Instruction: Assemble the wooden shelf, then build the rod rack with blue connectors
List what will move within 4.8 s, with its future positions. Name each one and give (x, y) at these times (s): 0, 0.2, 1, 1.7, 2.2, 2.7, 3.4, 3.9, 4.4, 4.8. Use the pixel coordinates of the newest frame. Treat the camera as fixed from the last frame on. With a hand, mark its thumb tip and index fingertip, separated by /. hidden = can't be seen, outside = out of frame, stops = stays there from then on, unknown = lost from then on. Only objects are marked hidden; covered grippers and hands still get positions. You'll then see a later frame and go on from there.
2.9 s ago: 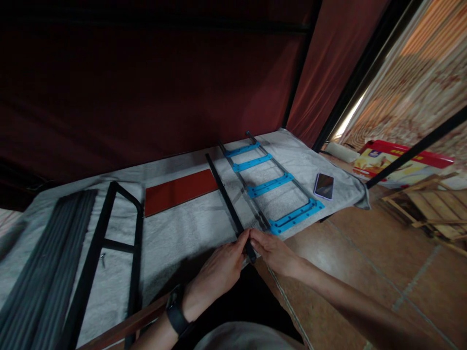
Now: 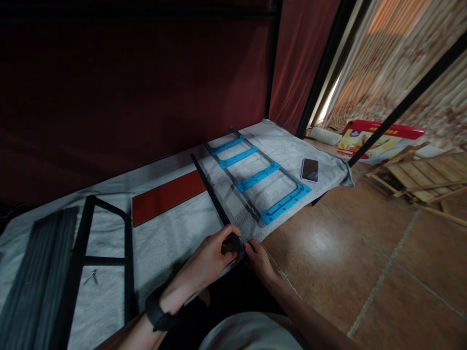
left hand: (238, 251)/(243, 242) (234, 253)/(240, 244) (231, 256)/(236, 247) (230, 257)/(236, 247) (232, 259)/(237, 247) (232, 259)/(237, 246) stops

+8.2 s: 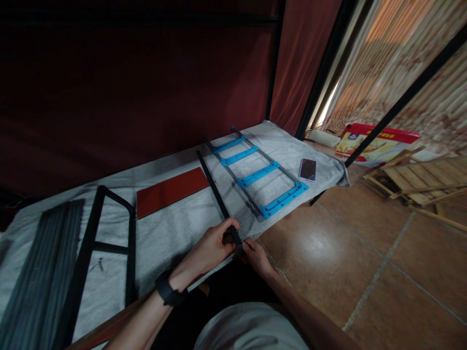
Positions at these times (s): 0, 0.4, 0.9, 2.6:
reddish-brown wooden board: (131, 313) (131, 313) (131, 313) (173, 289)
left hand: (235, 245)/(241, 235) (236, 245)/(241, 234) (237, 243)/(242, 224) outside
right hand: (242, 243)/(242, 250) (249, 237)/(246, 240) (241, 234)/(239, 234) (238, 248)/(243, 251)

